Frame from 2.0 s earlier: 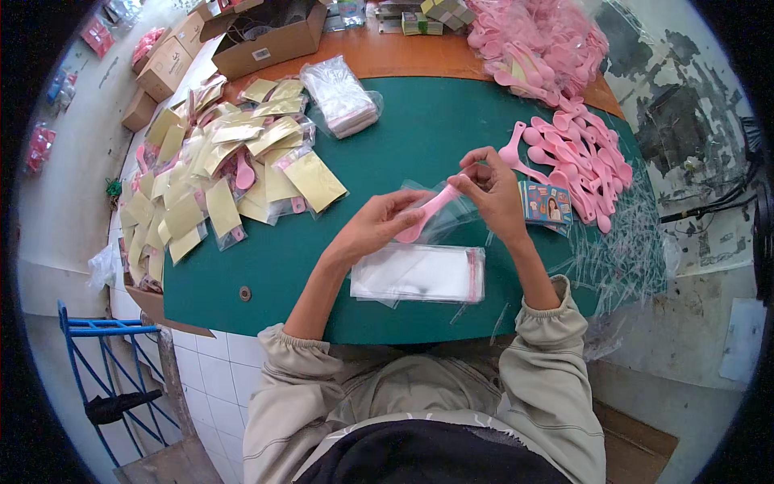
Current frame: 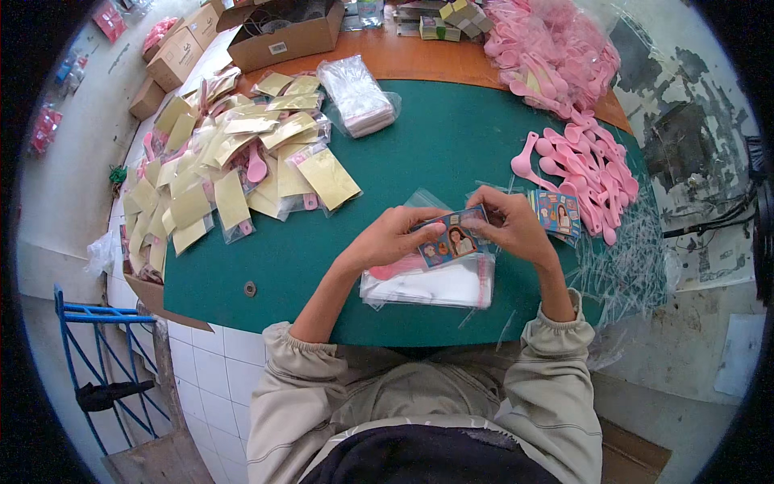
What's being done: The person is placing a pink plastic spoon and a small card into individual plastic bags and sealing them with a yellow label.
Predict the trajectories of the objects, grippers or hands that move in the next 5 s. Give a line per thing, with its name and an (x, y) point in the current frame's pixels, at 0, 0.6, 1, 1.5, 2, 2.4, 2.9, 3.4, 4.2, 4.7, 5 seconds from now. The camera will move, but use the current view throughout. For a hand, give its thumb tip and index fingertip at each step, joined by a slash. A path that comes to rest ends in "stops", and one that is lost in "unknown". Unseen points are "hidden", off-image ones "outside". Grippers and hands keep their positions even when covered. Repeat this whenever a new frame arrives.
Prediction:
pink plastic spoon: (397, 266) (406, 262) (434, 225) (451, 211) (440, 221) (445, 202) (440, 199) (435, 197) (447, 192) (445, 209) (445, 206)
clear plastic bag: (414, 252) (418, 247) (448, 214) (458, 201) (423, 194) (444, 190) (445, 183) (433, 184) (436, 188) (432, 183) (430, 182)
small picture card with yellow back: (453, 237) (439, 238) (448, 209) (450, 193) (420, 182) (444, 169) (445, 171) (436, 167) (434, 165) (432, 175) (431, 174)
left hand: (441, 224)/(449, 221) (439, 225)/(445, 211) (407, 234)/(417, 193) (407, 200)/(412, 188) (422, 193)/(433, 204) (428, 218)/(416, 181) (424, 214)/(422, 191) (416, 202)/(419, 185) (412, 206)/(413, 193) (423, 218)/(414, 214) (420, 215)/(410, 214)
right hand: (470, 221)/(476, 211) (451, 229)/(454, 217) (467, 212)/(468, 209) (472, 200)/(490, 206) (446, 216)/(444, 198) (459, 197)/(461, 185) (436, 241)/(442, 228) (477, 206)/(480, 203) (463, 208)/(462, 196) (451, 208)/(456, 210) (452, 201)/(459, 201)

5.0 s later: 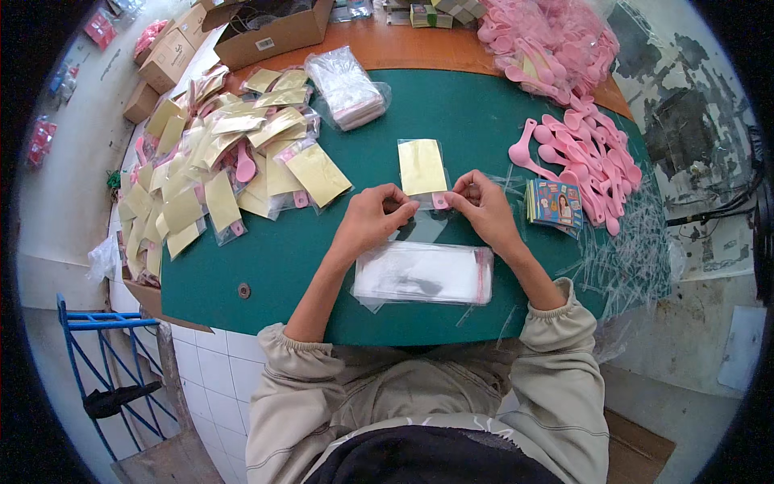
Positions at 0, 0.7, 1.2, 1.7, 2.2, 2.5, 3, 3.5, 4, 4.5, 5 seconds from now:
pink plastic spoon: (439, 198) (377, 137) hidden hidden hidden hidden hidden hidden hidden hidden hidden
clear plastic bag: (423, 174) (357, 126) hidden hidden hidden hidden hidden hidden hidden hidden hidden
small picture card with yellow back: (422, 167) (349, 121) hidden hidden hidden hidden hidden hidden hidden hidden hidden
pink plastic spoon: (536, 168) hidden hidden (470, 148) (451, 206) (431, 210) (415, 224) (387, 251) (397, 240) (394, 249) (400, 266)
clear plastic bag: (414, 230) (414, 230) (417, 224) (418, 211) (415, 217) (413, 212) (415, 223) (405, 235) (414, 214) (416, 229) (417, 259)
small picture card with yellow back: (558, 203) (558, 203) (558, 203) (558, 203) (558, 203) (558, 203) (558, 203) (558, 203) (562, 200) (474, 203) (435, 259)
pink plastic spoon: (522, 143) (522, 143) (511, 146) (486, 131) stops
left hand: (413, 208)/(403, 208) (367, 167)/(359, 147) (413, 214)/(407, 195) (412, 197)/(410, 179) (416, 206)/(416, 190) (411, 203)/(415, 192) (420, 198)/(422, 184) (421, 196)/(434, 208) (421, 191)/(433, 201) (425, 204)/(433, 215) (432, 229)/(432, 196)
right hand: (446, 194)/(454, 193) (499, 165)/(501, 153) (526, 160)/(525, 148) (479, 171)/(472, 149) (462, 222)/(446, 194) (467, 209)/(457, 189) (450, 186)/(457, 180) (457, 200)/(437, 204) (580, 195)/(591, 193) (500, 185)/(502, 184) (442, 238)/(446, 224)

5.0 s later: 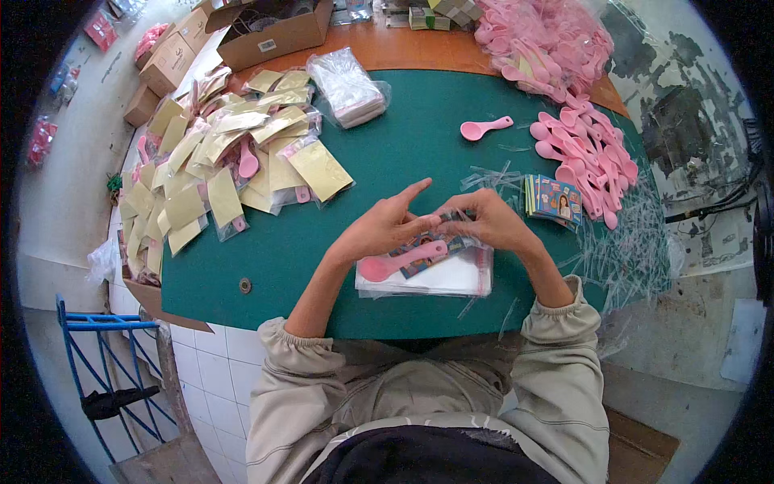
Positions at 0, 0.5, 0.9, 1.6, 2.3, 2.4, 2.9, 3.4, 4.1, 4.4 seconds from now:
pink plastic spoon: (400, 260) (443, 213) (438, 192) (446, 191) (456, 190) (457, 190) (433, 183) (427, 187) (419, 192) (425, 185)
clear plastic bag: (417, 252) (451, 202) (424, 186) (438, 177) (437, 178) (439, 178) (425, 177) (416, 178) stops
small picture card with yellow back: (435, 250) (441, 199) (424, 165) (431, 161) (431, 161) (433, 160) (419, 155) (416, 165) (408, 158) (412, 159)
left hand: (432, 223)/(431, 191) (407, 205)/(409, 173) (412, 184)/(423, 179) (420, 200)/(416, 180) (413, 196)/(419, 189) (414, 196)/(419, 188) (420, 205)/(405, 175) (412, 209)/(399, 174) (404, 188)/(417, 188) (393, 191)/(405, 190)
right hand: (441, 232)/(445, 218) (467, 198)/(471, 194) (449, 202)/(452, 162) (458, 228)/(454, 212) (455, 211)/(460, 196) (459, 196)/(467, 177) (439, 187)/(451, 177) (421, 237)/(423, 221) (490, 183)/(486, 156) (441, 204)/(438, 188)

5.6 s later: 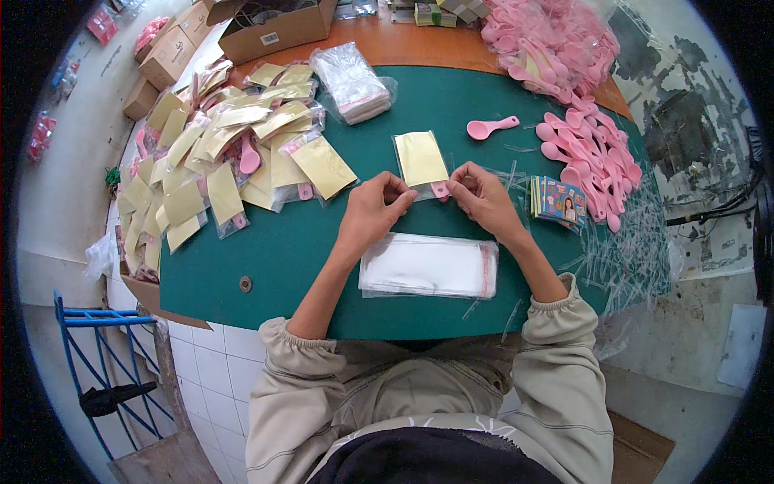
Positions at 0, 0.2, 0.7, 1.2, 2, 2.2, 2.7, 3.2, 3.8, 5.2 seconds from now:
pink plastic spoon: (491, 126) (491, 126) (491, 126) (491, 126) (491, 126) (491, 126) (483, 134) (490, 161) (478, 185) (406, 236)
clear plastic bag: hidden hidden hidden hidden (438, 239) (436, 228) (438, 201) (426, 197) stops
left hand: (414, 197)/(402, 197) (412, 191)/(399, 186) (413, 193)/(408, 169) (444, 223)/(444, 203) (443, 223)/(443, 208) (443, 217)/(442, 200) (430, 200)/(428, 186) (424, 187)/(419, 170) (430, 194)/(426, 174) (418, 180)/(435, 191)
right hand: (448, 183)/(450, 189) (446, 182)/(452, 185) (448, 183)/(447, 172) (637, 142)/(634, 135) (594, 97)/(589, 86) (594, 97)/(591, 83) (504, 139)/(498, 128) (510, 159)/(507, 157) (497, 170)/(494, 170) (565, 186)/(577, 170)

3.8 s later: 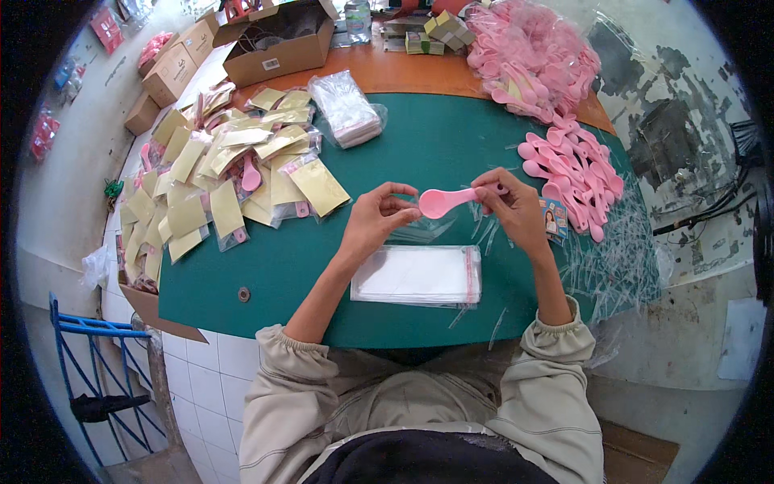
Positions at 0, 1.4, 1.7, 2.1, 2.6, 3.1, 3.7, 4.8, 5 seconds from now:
pink plastic spoon: (457, 198) (395, 246) (389, 250) (391, 252) (399, 267) (442, 239) hidden (427, 213) (424, 216)
clear plastic bag: (417, 220) (417, 218) (414, 226) (411, 231) (414, 260) (460, 225) (414, 205) (413, 193) (407, 197)
small picture card with yellow back: (553, 218) (553, 218) (555, 212) (472, 215) (427, 263) (446, 223) (412, 183) stops
left hand: (418, 212)/(414, 194) (406, 198)/(422, 208) (414, 206)/(426, 216) (418, 211)/(427, 220) (427, 239)/(427, 215) (409, 240)/(417, 202) (410, 205)/(420, 209) (393, 214)/(396, 202) (393, 212)/(403, 212)
right hand: (479, 187)/(477, 188) (547, 200)/(559, 185) (570, 200)/(583, 192) (498, 195)/(500, 188) (441, 247)/(444, 234) (469, 217)/(474, 217) (433, 245)/(428, 220) (455, 221)/(458, 214) (475, 210)/(477, 190)

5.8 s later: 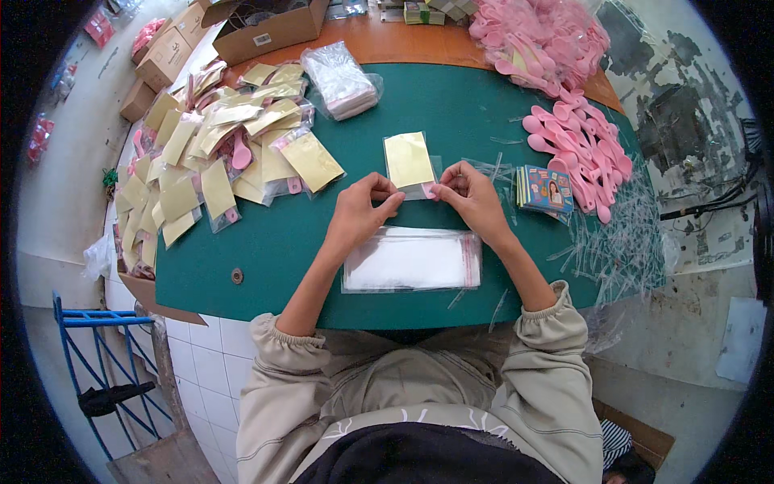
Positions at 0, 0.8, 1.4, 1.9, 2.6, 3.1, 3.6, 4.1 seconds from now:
pink plastic spoon: (428, 189) (321, 112) hidden hidden hidden hidden hidden hidden
clear plastic bag: (410, 166) (301, 108) hidden hidden hidden hidden hidden hidden
small picture card with yellow back: (409, 159) (291, 106) hidden hidden hidden hidden hidden hidden
pink plastic spoon: hidden hidden hidden (471, 177) (457, 187) (431, 205) (392, 236) (388, 234)
clear plastic bag: hidden hidden (427, 233) (425, 224) (417, 214) (422, 208) (408, 210) (411, 200)
left hand: (400, 199)/(391, 195) (327, 155)/(305, 133) (428, 223)/(427, 210) (421, 212)/(420, 199) (413, 186)/(404, 170) (417, 196)/(424, 202) (409, 183)/(423, 195) (407, 177)/(421, 185)
right hand: (433, 187)/(441, 183) (514, 150)/(507, 137) (603, 162)/(605, 155) (507, 166)/(497, 157) (493, 160)/(495, 159) (461, 170)/(470, 167) (451, 201)/(437, 186) (574, 185)/(585, 183)

